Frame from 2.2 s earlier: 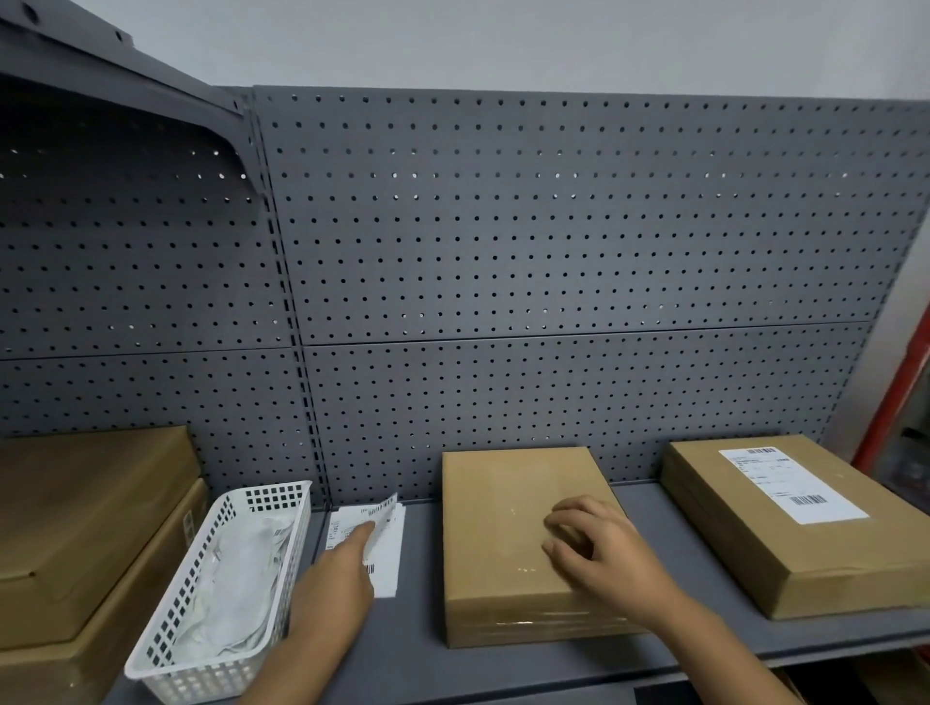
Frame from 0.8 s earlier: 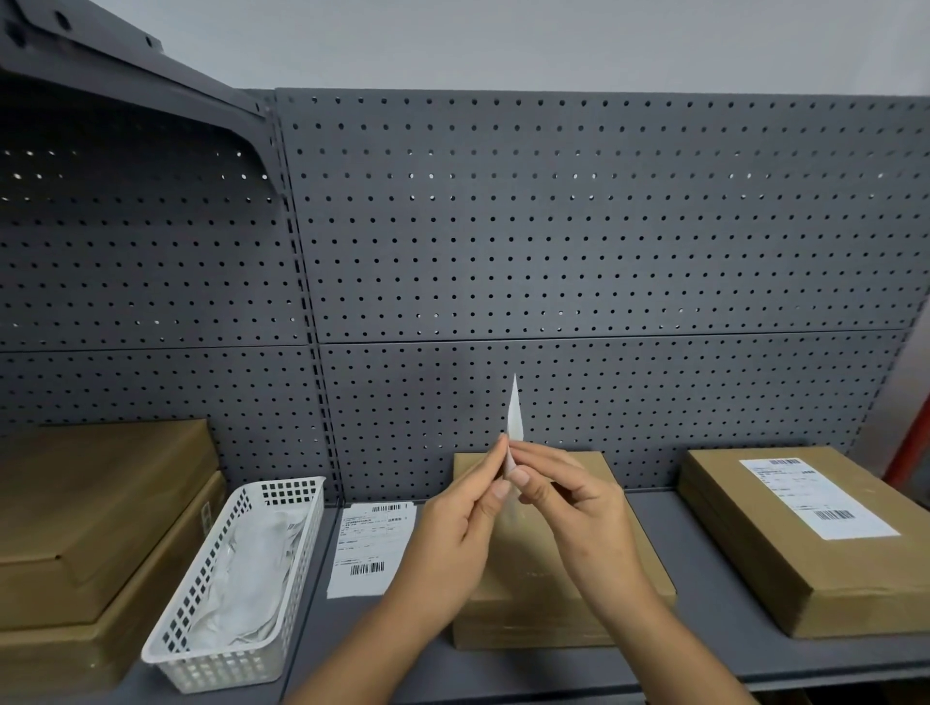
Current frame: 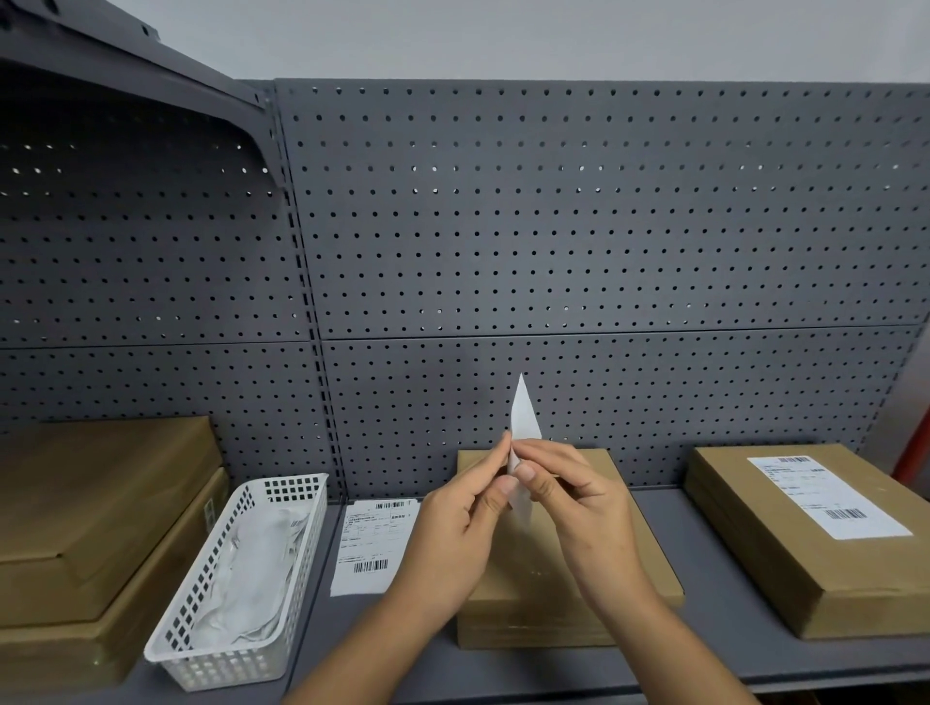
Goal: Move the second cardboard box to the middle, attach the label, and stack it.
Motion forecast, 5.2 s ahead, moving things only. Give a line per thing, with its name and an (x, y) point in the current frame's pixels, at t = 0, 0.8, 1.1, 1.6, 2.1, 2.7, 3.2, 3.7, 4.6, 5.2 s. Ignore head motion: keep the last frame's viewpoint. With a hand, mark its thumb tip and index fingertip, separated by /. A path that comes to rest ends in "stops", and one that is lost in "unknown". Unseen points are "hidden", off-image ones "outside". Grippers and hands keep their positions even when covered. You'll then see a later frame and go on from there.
white barcode shipping label: (523, 439) (523, 450) (520, 454) (520, 457) (523, 454) (522, 473) (524, 480) (498, 463) (491, 455) (448, 461)
white label backing paper: hidden hidden hidden hidden hidden hidden hidden (543, 466) (533, 468) (638, 489)
left hand: (507, 480)/(508, 435) (506, 471)/(505, 434) (501, 475)/(500, 438) (505, 478)/(508, 437) (503, 481)/(510, 439) (497, 472)/(508, 452) (491, 471)/(511, 457) (447, 456)/(467, 468) (494, 480)/(505, 467) (418, 476)/(428, 468)
right hand: (526, 470)/(516, 449) (523, 461)/(511, 445) (522, 461)/(511, 443) (525, 462)/(515, 445) (518, 474)/(517, 457) (506, 480)/(523, 473) (507, 485)/(520, 478) (577, 481)/(591, 476) (520, 471)/(516, 459) (639, 476)/(633, 471)

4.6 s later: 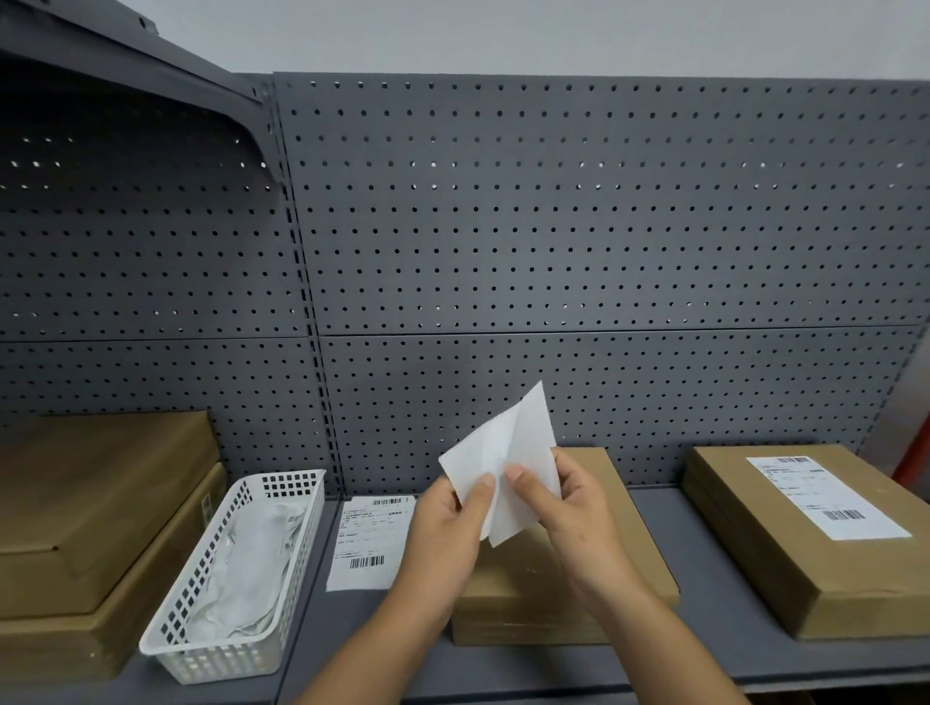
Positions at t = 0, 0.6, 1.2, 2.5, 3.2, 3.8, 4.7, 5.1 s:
white barcode shipping label: (487, 452) (444, 457) (240, 462) outside (78, 501) (419, 468) (548, 472) (545, 476)
white label backing paper: (529, 465) (634, 487) (511, 474) (255, 562) stops
left hand: (490, 477)/(500, 464) (414, 472)/(424, 465) (219, 495)/(229, 480) outside (53, 544)/(76, 564) (391, 495)/(403, 475) (514, 498)/(512, 466) (524, 501)/(506, 468)
right hand: (516, 468)/(512, 456) (635, 475)/(629, 470) (506, 485)/(490, 473) (198, 602)/(239, 567) (317, 510)/(297, 528) (491, 462)/(461, 459) (584, 476)/(570, 457) (579, 485)/(565, 462)

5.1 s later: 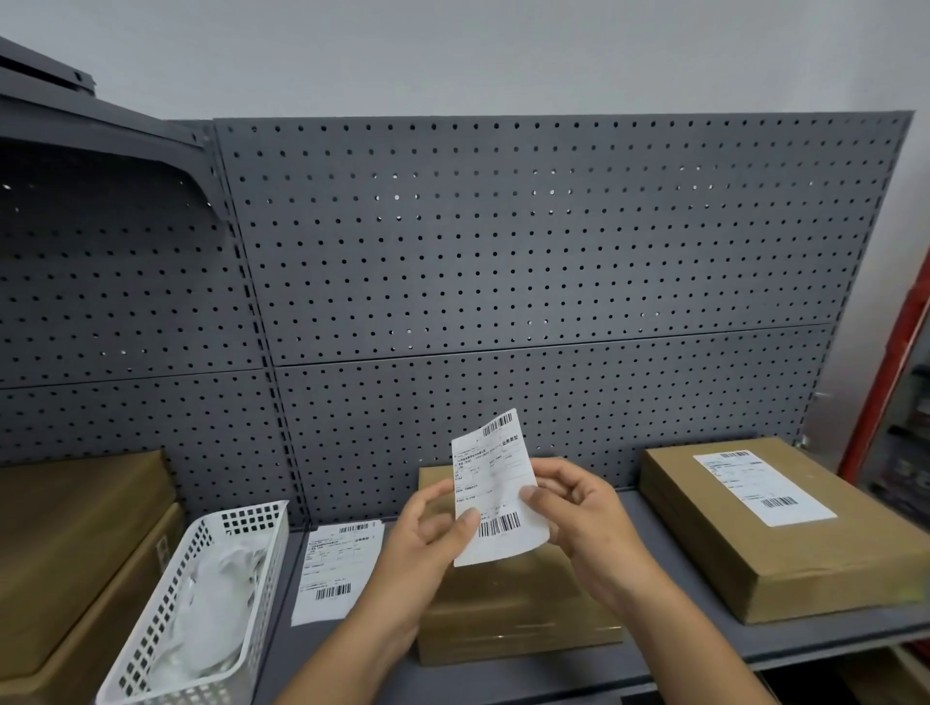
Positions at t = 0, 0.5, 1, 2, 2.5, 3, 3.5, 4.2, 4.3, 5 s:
white barcode shipping label: (497, 488) (499, 476) (499, 502) (498, 509) (498, 513) (500, 520) (495, 522) (491, 526) stops
left hand: (477, 514)/(460, 484) (473, 496)/(439, 478) (486, 552)/(471, 530) (489, 572)/(476, 538) (495, 552)/(475, 512) (483, 543)/(467, 502) (492, 526)/(465, 490) (475, 503)/(455, 488) (474, 503)/(455, 485) (475, 481)/(443, 481)
right hand: (528, 494)/(515, 473) (526, 492)/(531, 451) (522, 527)/(517, 503) (522, 548)/(516, 507) (510, 558)/(512, 482) (520, 528)/(537, 462) (507, 524)/(526, 465) (496, 495)/(527, 500) (507, 493)/(528, 497) (502, 478)/(529, 480)

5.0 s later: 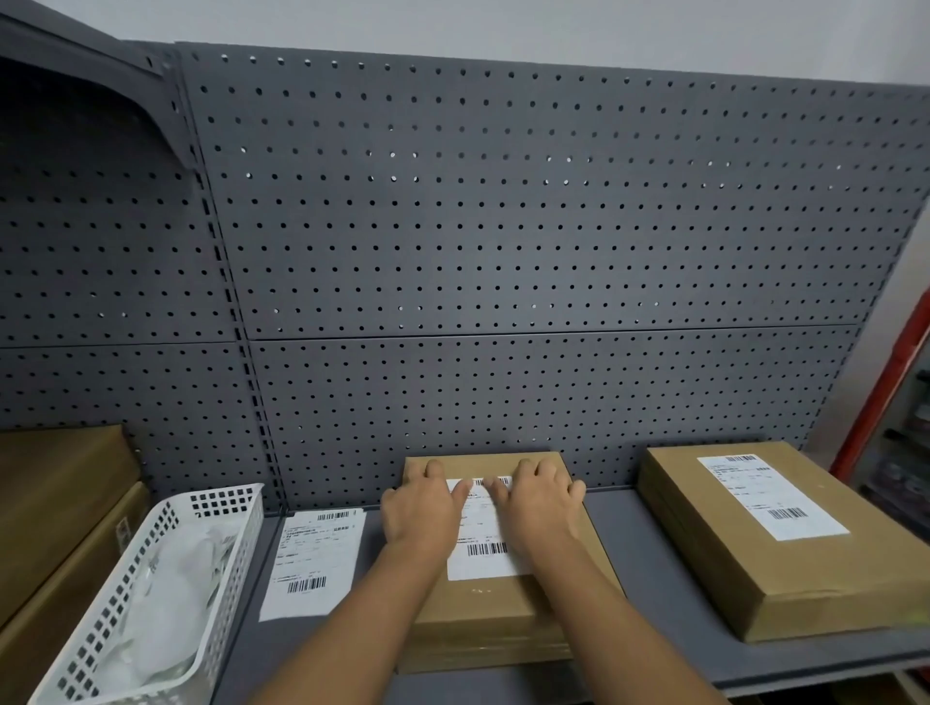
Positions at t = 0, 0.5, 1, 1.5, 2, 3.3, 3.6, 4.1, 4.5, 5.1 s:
left hand: (465, 475)/(431, 472) (464, 462)/(440, 466) (441, 471)/(435, 462) (460, 480)/(438, 480) (463, 493)/(467, 465) (466, 533)/(479, 528) (479, 560)/(484, 571) (480, 586)/(490, 580) (434, 564)/(400, 516) (446, 587)/(441, 545)
right hand: (494, 473)/(522, 475) (484, 462)/(517, 465) (526, 469)/(519, 476) (496, 478)/(512, 478) (502, 507)/(486, 499) (515, 543)/(482, 529) (528, 558)/(496, 543) (538, 585)/(494, 559) (587, 565)/(609, 517) (587, 562)/(571, 569)

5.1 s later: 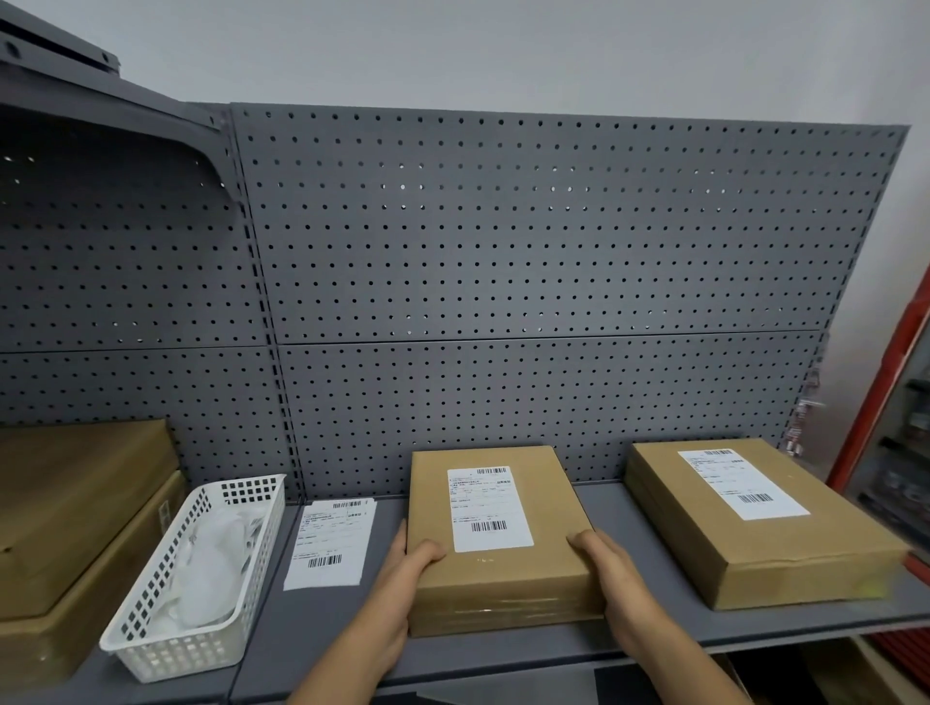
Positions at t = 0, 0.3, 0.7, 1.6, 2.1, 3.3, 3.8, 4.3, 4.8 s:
white barcode shipping label: (488, 509) (479, 500) (478, 488) (672, 430) (760, 424) (778, 434) stops
taped brown cardboard box: (500, 538) (491, 528) (487, 520) (689, 465) (773, 458) (778, 467) (790, 467) stops
left hand: (447, 554)/(443, 522) (426, 543)/(423, 507) (426, 517)/(428, 495) (624, 471)/(617, 443) (723, 459)/(673, 431) (746, 460)/(681, 441) (699, 433)/(667, 413) (641, 436)/(622, 402) (509, 441)/(490, 404)
right hand: (571, 536)/(558, 544) (559, 534)/(561, 537) (561, 511)/(552, 514) (775, 445)/(763, 458) (858, 439)/(840, 448) (860, 452)/(849, 457) (856, 438)/(847, 412) (775, 435)/(767, 397) (665, 422)/(661, 385)

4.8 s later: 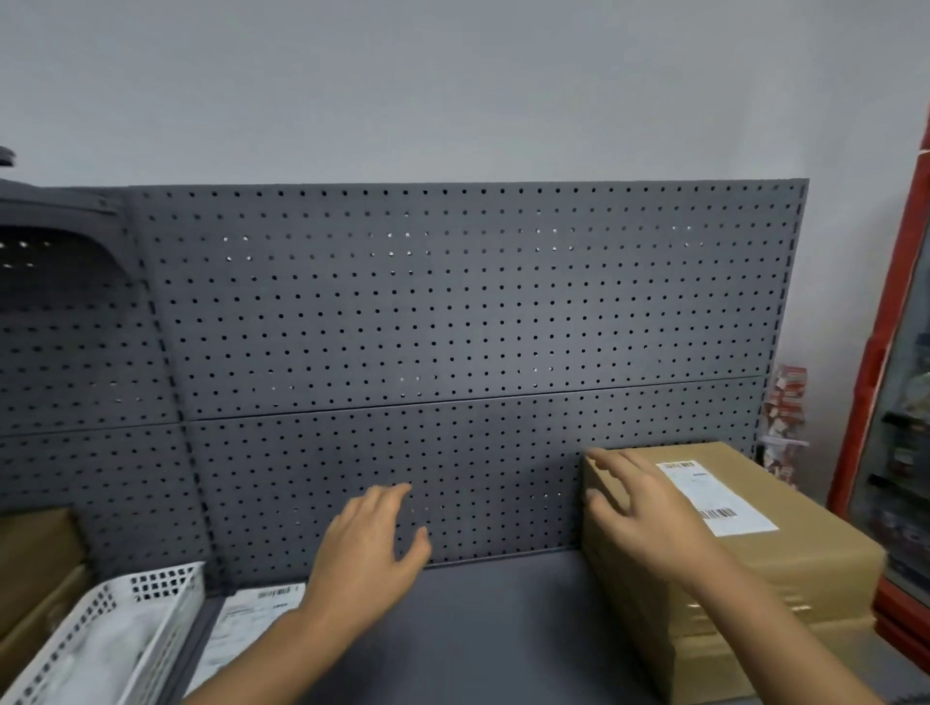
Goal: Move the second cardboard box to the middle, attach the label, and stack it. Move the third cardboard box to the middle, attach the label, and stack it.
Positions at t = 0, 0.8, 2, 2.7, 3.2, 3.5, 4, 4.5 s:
plain brown cardboard box: (32, 560) (32, 560) outside outside outside outside (57, 613) (325, 610)
left hand: (423, 519)/(408, 477) (50, 581)/(50, 527) outside outside outside outside (22, 598)/(24, 598) (273, 617)/(266, 610)
right hand: (591, 490)/(588, 447) (294, 513)/(302, 466) outside outside outside outside/(34, 545) (191, 584)/(234, 539) (408, 587)/(428, 540)

